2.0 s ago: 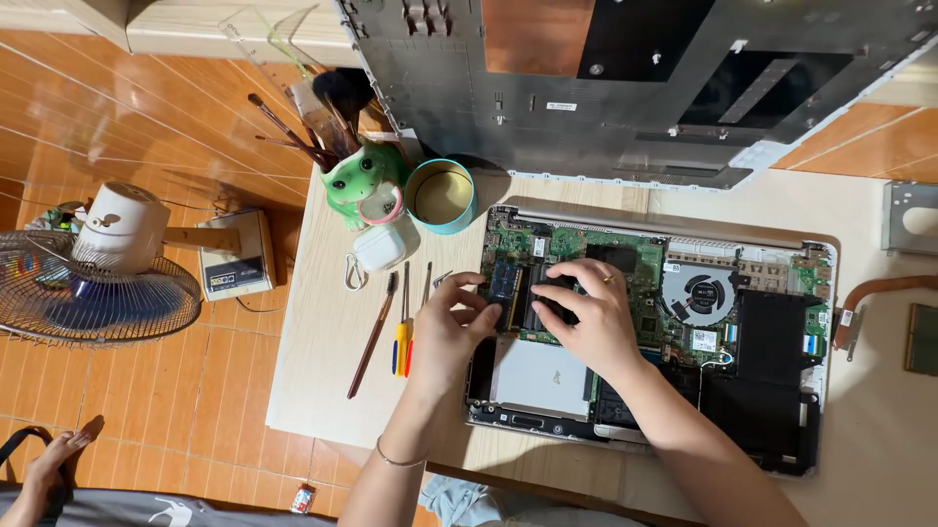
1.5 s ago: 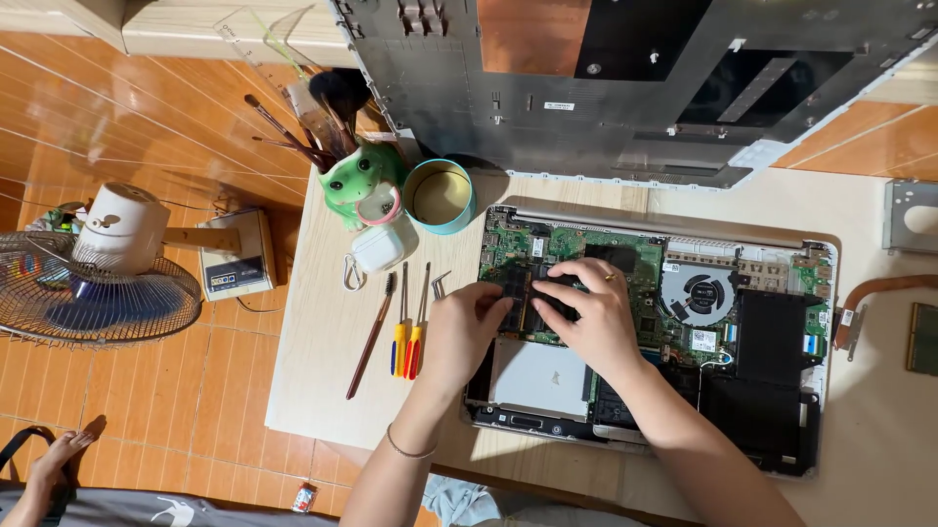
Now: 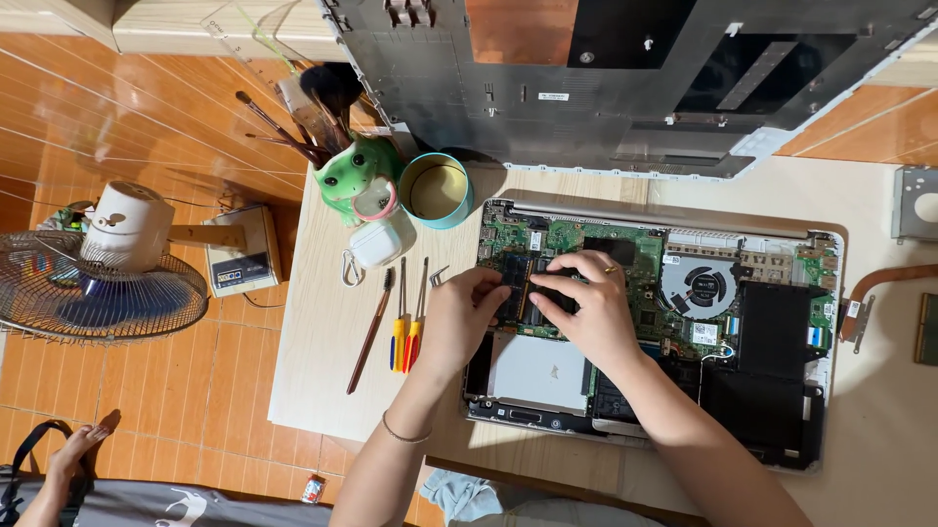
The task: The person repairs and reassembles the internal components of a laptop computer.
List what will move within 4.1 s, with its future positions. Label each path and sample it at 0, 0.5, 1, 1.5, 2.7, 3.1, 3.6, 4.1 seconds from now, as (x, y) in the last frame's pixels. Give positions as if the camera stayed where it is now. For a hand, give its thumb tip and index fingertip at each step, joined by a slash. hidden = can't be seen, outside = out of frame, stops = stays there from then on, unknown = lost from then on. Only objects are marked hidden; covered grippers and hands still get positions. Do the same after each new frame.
left hand: (506, 290)/(499, 283) (505, 292)/(496, 282) (506, 293)/(497, 276) (503, 300)/(508, 258) (512, 317)/(503, 258) (510, 318)/(512, 238) (512, 330)/(512, 255) (513, 331)/(509, 252)

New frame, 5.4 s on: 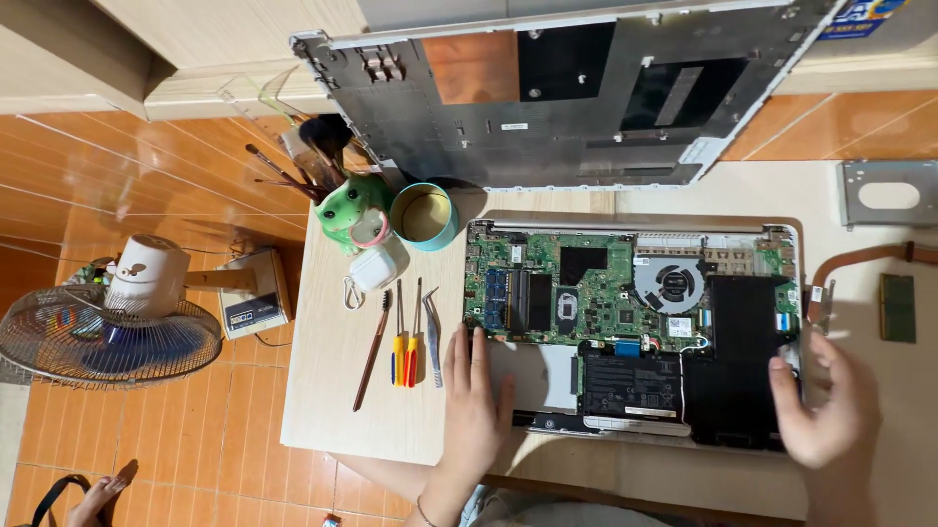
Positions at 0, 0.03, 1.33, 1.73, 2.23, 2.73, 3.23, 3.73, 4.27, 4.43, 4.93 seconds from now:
green RAM module: (897, 307) (897, 307) (911, 328) (753, 301) (704, 302) (678, 301) stops
thin brown brush: (372, 351) (372, 351) (368, 389) (362, 380) (442, 378) (538, 376) (542, 348) (538, 349) (532, 345) (532, 356) (532, 359)
left hand: (504, 377)/(474, 331) (508, 377)/(477, 332) (372, 373)/(370, 362) (370, 365)/(365, 359) (527, 390)/(519, 355) (533, 374)/(524, 345) (532, 346)/(525, 316) (528, 359)/(521, 325) (527, 339)/(520, 309) (527, 361)/(520, 330) (525, 363)/(521, 329)
right hand: (770, 362)/(806, 347) (772, 367)/(807, 353) (903, 323)/(881, 320) (744, 308)/(745, 277) (688, 304)/(690, 291) (664, 308)/(667, 296) stops

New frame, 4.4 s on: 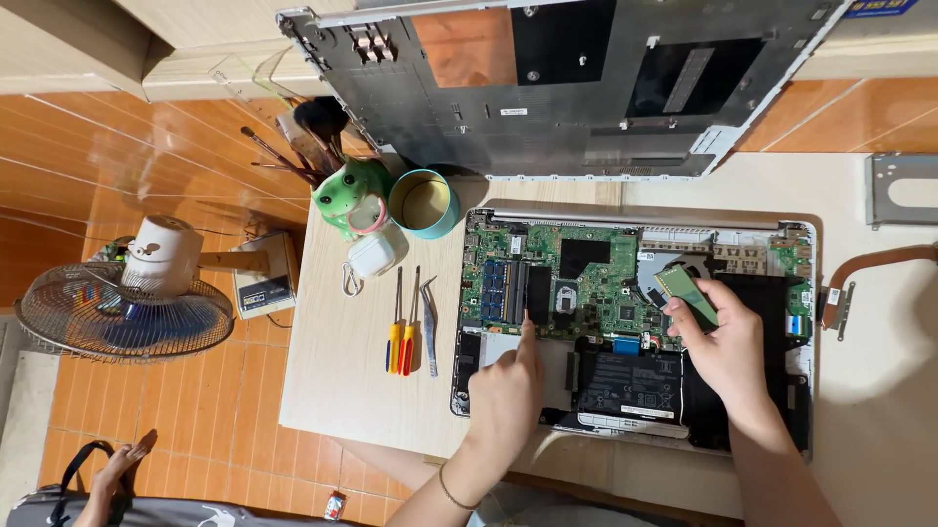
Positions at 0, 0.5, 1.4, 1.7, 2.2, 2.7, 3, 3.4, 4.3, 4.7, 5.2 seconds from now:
green RAM module: (687, 297) (689, 301) (687, 299) (686, 299) (687, 300) (687, 299) (689, 302) (686, 301) (686, 303) (693, 301) (590, 313)
thin brown brush: (528, 351) (529, 354) (512, 357) (506, 357) (510, 355) (534, 347) (538, 345) (542, 336) (524, 358) (509, 348) (368, 355)
left hand: (530, 353)/(524, 321) (528, 355)/(525, 320) (489, 385)/(507, 327) (505, 366)/(505, 335) (505, 377)/(512, 333) (519, 370)/(528, 313) (536, 352)/(535, 317) (543, 344)/(541, 315) (517, 379)/(516, 332) (519, 362)/(520, 326) (365, 361)/(357, 338)
right hand: (675, 304)/(677, 288) (673, 307)/(676, 290) (673, 303)/(675, 288) (673, 304)/(675, 289) (674, 305)/(676, 289) (674, 307)/(675, 291) (675, 307)/(676, 292) (675, 307)/(676, 291) (674, 310)/(675, 292) (689, 304)/(681, 298) (621, 296)/(579, 283)

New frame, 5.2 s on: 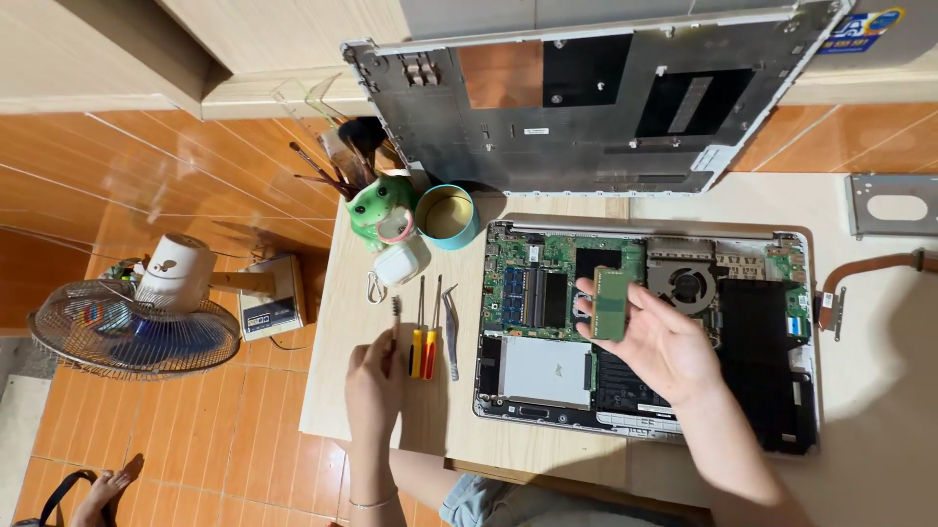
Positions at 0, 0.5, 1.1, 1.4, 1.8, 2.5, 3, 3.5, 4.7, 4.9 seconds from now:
green RAM module: (610, 303) (598, 302) (574, 298) (570, 294) stops
left hand: (395, 352)/(388, 331) (513, 340)/(516, 322) (541, 353)/(544, 335) (542, 350)/(544, 333) (542, 346)/(544, 332) (549, 349)/(550, 333) (550, 349)/(552, 332) (551, 349)/(553, 333) (551, 347)/(552, 336) (548, 335)/(548, 327)
right hand: (639, 287)/(599, 276) (614, 300)/(603, 285) (582, 295)/(586, 275) (577, 292)/(582, 269) (576, 291)/(581, 268) (569, 290)/(577, 271) (565, 302)/(575, 268) (561, 301)/(573, 265) (567, 287)/(573, 274) (565, 297)/(571, 273)

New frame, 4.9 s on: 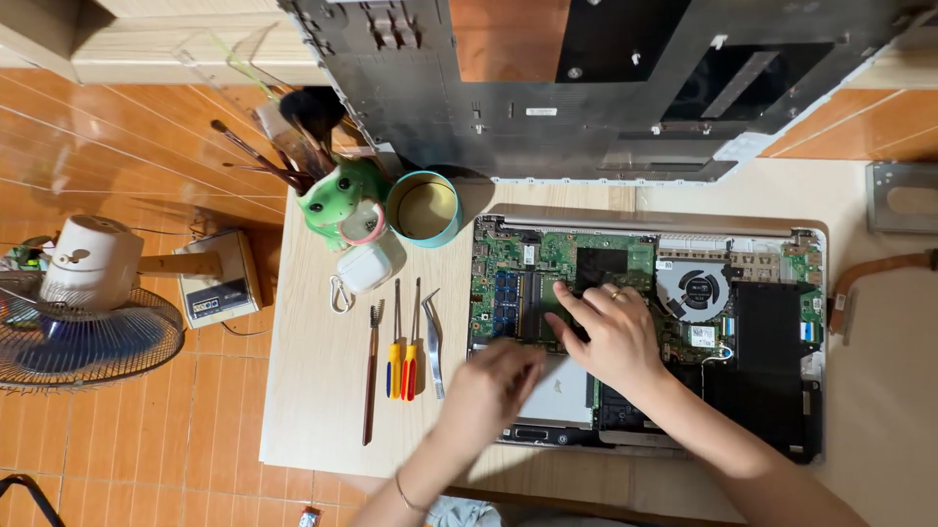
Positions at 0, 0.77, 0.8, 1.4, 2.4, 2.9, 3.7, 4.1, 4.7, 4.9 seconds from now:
yellow and blue screwdriver: (394, 353) (394, 353) (394, 353) (394, 353) (402, 321) (407, 303) hidden hidden (525, 285) (528, 284)
yellow and red screwdriver: (412, 353) (412, 353) (412, 353) (412, 353) (428, 310) (416, 352) stops
left hand: (538, 370)/(537, 360) (559, 280)/(552, 252) (559, 280)/(552, 252) (412, 339)/(408, 333) (427, 333)/(424, 317) (359, 289)/(366, 279) (418, 297)/(370, 250) (451, 304)/(448, 261) (508, 305)/(518, 295) (523, 298)/(512, 301)

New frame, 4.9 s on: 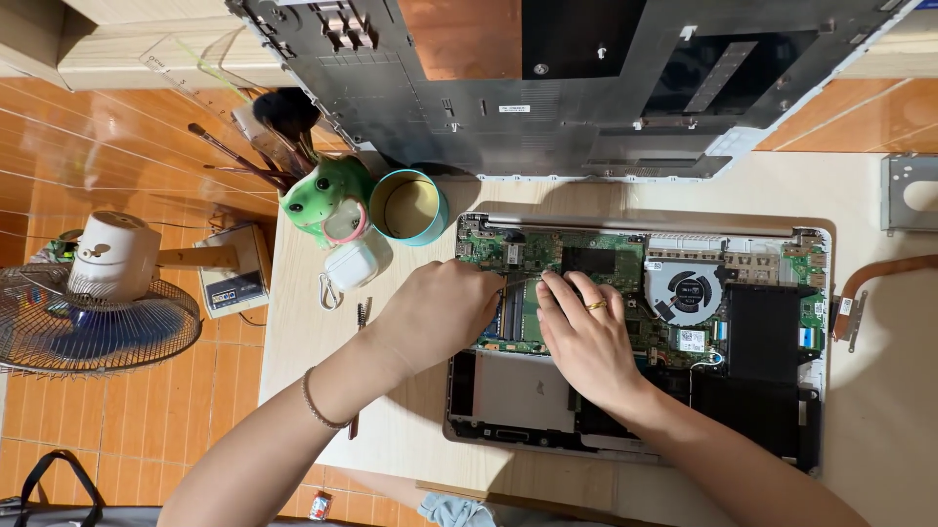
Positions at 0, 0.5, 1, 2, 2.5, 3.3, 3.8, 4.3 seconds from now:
green RAM module: (536, 310) (532, 312) (531, 290) (528, 292) (527, 294) (526, 306) stops
yellow and blue screwdriver: (501, 283) hidden hidden hidden hidden (431, 312) (446, 358) (448, 368)
left hand: (495, 297)/(484, 300) (517, 276)/(516, 274) (513, 346)/(512, 340) (540, 317)/(541, 302) (529, 341)/(517, 333) (436, 333)/(440, 312) (442, 381)/(450, 359) (438, 389)/(444, 367)
right hand: (541, 316)/(545, 286) (541, 317)/(543, 288) (546, 319)/(543, 288) (550, 323)/(549, 307) (535, 321)/(536, 299) (533, 313)/(536, 298) (525, 333)/(530, 278) (532, 343)/(528, 300)

